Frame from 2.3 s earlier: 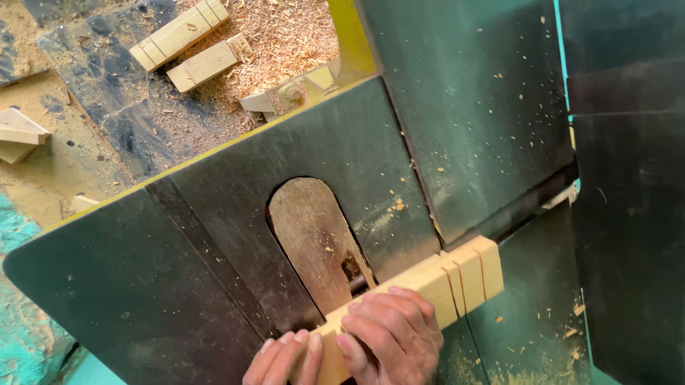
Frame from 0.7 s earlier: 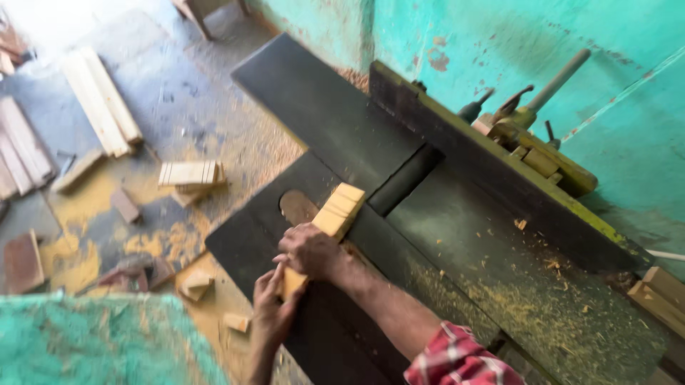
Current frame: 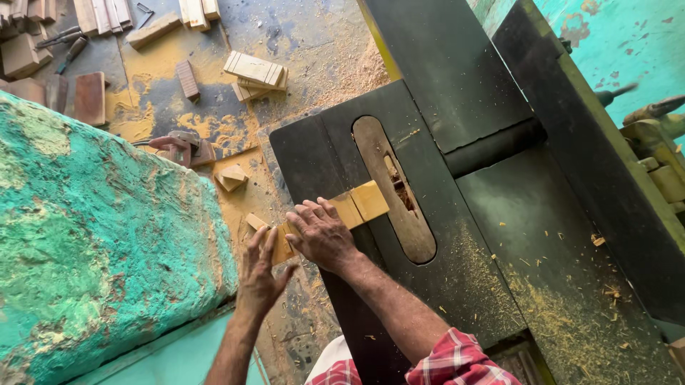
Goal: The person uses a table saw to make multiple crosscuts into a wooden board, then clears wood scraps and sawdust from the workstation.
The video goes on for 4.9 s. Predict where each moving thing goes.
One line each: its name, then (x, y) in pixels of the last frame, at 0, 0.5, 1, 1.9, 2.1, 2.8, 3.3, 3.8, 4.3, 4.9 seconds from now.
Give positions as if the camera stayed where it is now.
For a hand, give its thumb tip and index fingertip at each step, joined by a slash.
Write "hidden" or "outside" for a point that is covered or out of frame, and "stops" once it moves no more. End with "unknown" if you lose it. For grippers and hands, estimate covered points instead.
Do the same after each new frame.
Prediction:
notched wooden board: (319, 222) (319, 209) (318, 206) (397, 206) (401, 198) (387, 187) (388, 191) (414, 206) (412, 184) (409, 184)
left hand: (297, 269)/(273, 230) (278, 238)/(275, 221) (279, 232)/(276, 221) (365, 254)/(355, 215) (373, 246)/(361, 220) (362, 238)/(349, 202) (355, 237)/(345, 197) (387, 255)/(377, 229) (385, 232)/(380, 210) (374, 229)/(367, 188)
right hand: (287, 238)/(291, 215) (280, 204)/(303, 216) (279, 199)/(302, 209) (369, 202)/(371, 193) (372, 194)/(372, 185) (360, 180)/(364, 177) (360, 185)/(363, 183) (390, 193)/(392, 188) (387, 174)/(390, 170) (382, 171)/(386, 172)

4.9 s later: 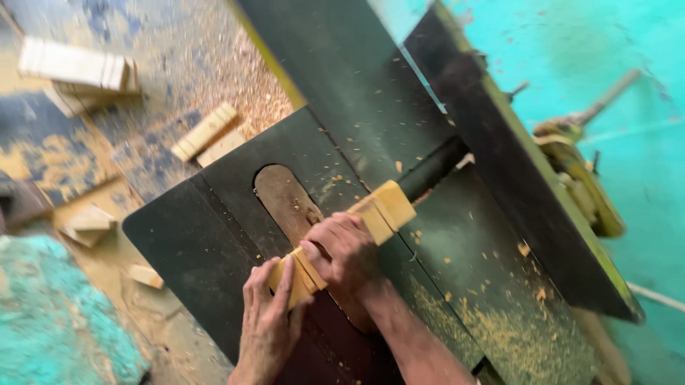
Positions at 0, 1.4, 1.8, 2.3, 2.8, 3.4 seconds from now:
notched wooden board: (340, 244) (241, 292) (229, 279) (216, 268) (233, 270) (290, 340)
left hand: (306, 302)/(288, 258) (177, 351)/(194, 328) (146, 320)/(181, 324) (144, 307)/(161, 308) (161, 311)/(181, 309) (239, 372)/(206, 343)
right hand: (304, 241)/(310, 239) (170, 344)/(211, 324) outside/(169, 329) (155, 366)/(168, 309) (190, 346)/(180, 309) (253, 371)/(241, 335)

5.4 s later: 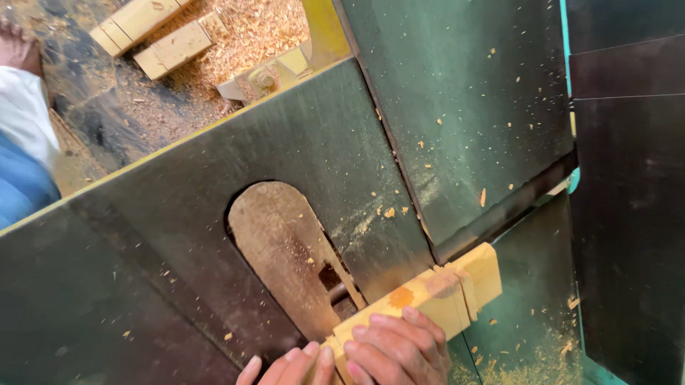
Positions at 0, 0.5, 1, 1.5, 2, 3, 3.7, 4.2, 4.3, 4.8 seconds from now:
notched wooden board: (394, 326) (393, 322) (400, 332) (398, 331) (393, 330) (388, 315) (388, 311) (314, 340) outside outside
left hand: (325, 357)/(326, 347) (330, 368)/(328, 343) outside/(320, 345) (321, 379)/(322, 354) (320, 374)/(320, 348) (320, 362)/(312, 332) (320, 360)/(313, 334) outside/(227, 366) outside outside
right hand: (349, 354)/(354, 346) (352, 345)/(356, 336) (350, 358)/(361, 349) (340, 376)/(348, 358) (339, 384)/(347, 358) (333, 373)/(344, 343) (331, 367)/(342, 339) outside outside outside

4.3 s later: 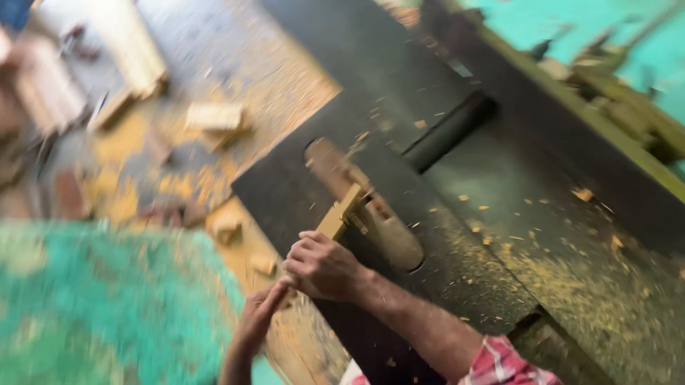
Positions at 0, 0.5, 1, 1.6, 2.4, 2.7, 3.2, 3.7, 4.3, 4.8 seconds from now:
notched wooden board: (319, 240) (300, 273) (290, 260) (301, 280) (307, 297) (315, 295) (357, 255) (370, 197) (372, 197) (366, 189)
left hand: (281, 281)/(292, 278) (249, 310)/(268, 305) (243, 289)/(257, 285) (248, 307)/(263, 301) (260, 327)/(254, 315) (272, 328)/(268, 316) (342, 301)/(319, 265) (350, 234)/(347, 222) (355, 233)/(347, 222) (345, 237)/(335, 212)
right hand: (289, 277)/(294, 266) (268, 320)/(263, 285) (266, 291)/(254, 269) (295, 331)/(272, 305) (366, 282)/(358, 259) (372, 269)/(368, 250) (334, 273)/(329, 250) (349, 220)/(341, 209) (346, 213)/(340, 204) (333, 201)/(331, 191)

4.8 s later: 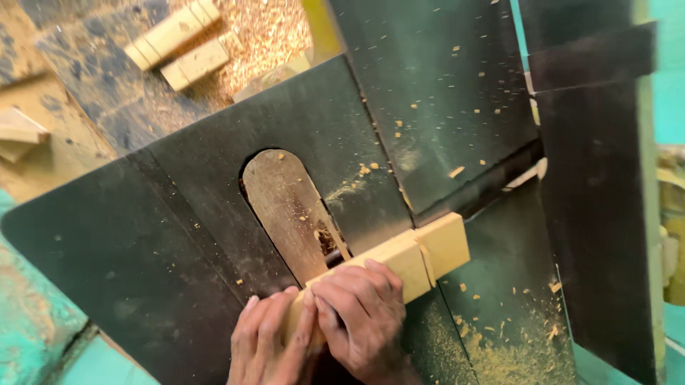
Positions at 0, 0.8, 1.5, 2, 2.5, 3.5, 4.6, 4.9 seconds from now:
notched wooden board: (372, 278) (373, 285) (375, 278) (319, 322) (288, 374) outside outside outside
left hand: (314, 333)/(308, 297) (302, 332)/(302, 292) (300, 328)/(302, 292) (252, 367)/(242, 338) outside outside outside outside
right hand: (317, 298)/(320, 284) (309, 303)/(316, 294) (305, 304)/(314, 297) outside outside outside outside outside

